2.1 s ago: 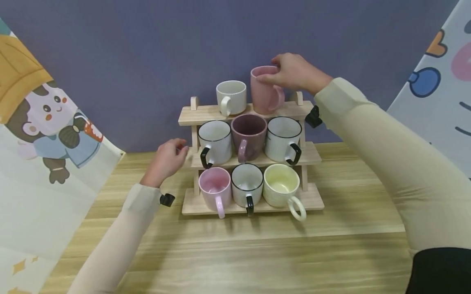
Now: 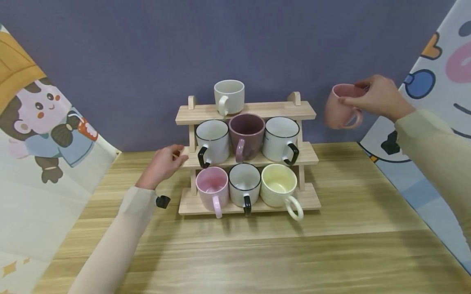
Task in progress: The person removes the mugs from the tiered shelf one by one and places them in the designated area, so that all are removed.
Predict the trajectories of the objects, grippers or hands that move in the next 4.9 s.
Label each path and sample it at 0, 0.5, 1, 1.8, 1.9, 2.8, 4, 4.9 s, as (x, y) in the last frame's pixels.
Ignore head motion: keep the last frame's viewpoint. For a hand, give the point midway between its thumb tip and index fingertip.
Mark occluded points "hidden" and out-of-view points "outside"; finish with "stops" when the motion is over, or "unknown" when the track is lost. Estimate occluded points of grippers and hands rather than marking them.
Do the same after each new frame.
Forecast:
tall dusty pink mug: (344, 106) (325, 131) (320, 139) (314, 141) stops
left hand: (186, 152) (186, 152) (186, 152) (186, 152) (186, 152) (185, 152) (185, 121) (233, 84)
right hand: (355, 91) (333, 120) (325, 130) (318, 135) (318, 135) (312, 150) stops

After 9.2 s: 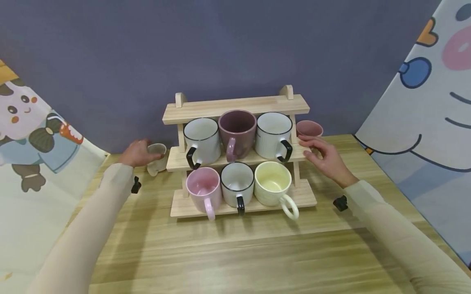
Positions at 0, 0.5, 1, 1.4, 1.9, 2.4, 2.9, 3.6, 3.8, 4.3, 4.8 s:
white mug with black rim and handle: (202, 140) (202, 140) (202, 140) (202, 140) (202, 140) (203, 141) (204, 141) (179, 139) (166, 140) (137, 154) (147, 176)
left hand: (157, 149) (154, 138) (160, 128) (178, 130) (194, 127) (204, 128) (204, 127) (177, 128) (162, 128) (132, 142) (144, 167)

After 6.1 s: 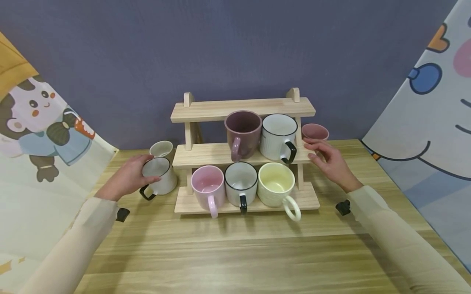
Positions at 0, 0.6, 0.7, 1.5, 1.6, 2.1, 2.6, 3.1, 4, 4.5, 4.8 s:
dark purple mug: (243, 133) (243, 133) (243, 133) (243, 133) (243, 133) (243, 133) (243, 133) (244, 135) (243, 135) (226, 130) (207, 129)
left hand: (157, 169) (155, 164) (155, 164) (162, 157) (164, 156) (185, 139) (228, 126) (250, 121) (250, 126) (231, 123) (210, 122)

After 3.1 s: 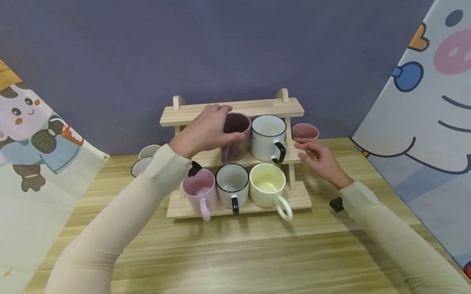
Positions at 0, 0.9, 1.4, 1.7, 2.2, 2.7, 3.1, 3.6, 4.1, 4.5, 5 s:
dark purple mug: (234, 136) (233, 137) (216, 132) (196, 132) (154, 142) (137, 178) (141, 198) (145, 203) (146, 203) (142, 201) (140, 199)
left hand: (239, 123) (239, 127) (220, 125) (198, 125) (153, 134) (137, 173) (140, 194) (144, 200) (144, 201) (139, 199) (134, 196)

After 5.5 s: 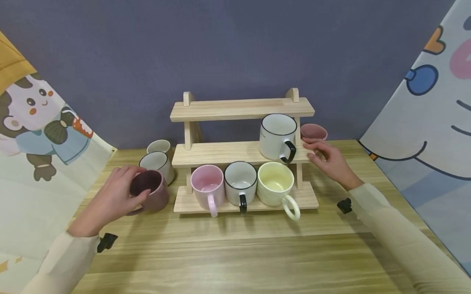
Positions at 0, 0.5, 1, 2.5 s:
left hand: (147, 183) (167, 163) (182, 158) (185, 159)
right hand: (310, 152) (309, 152) (309, 152) (283, 123)

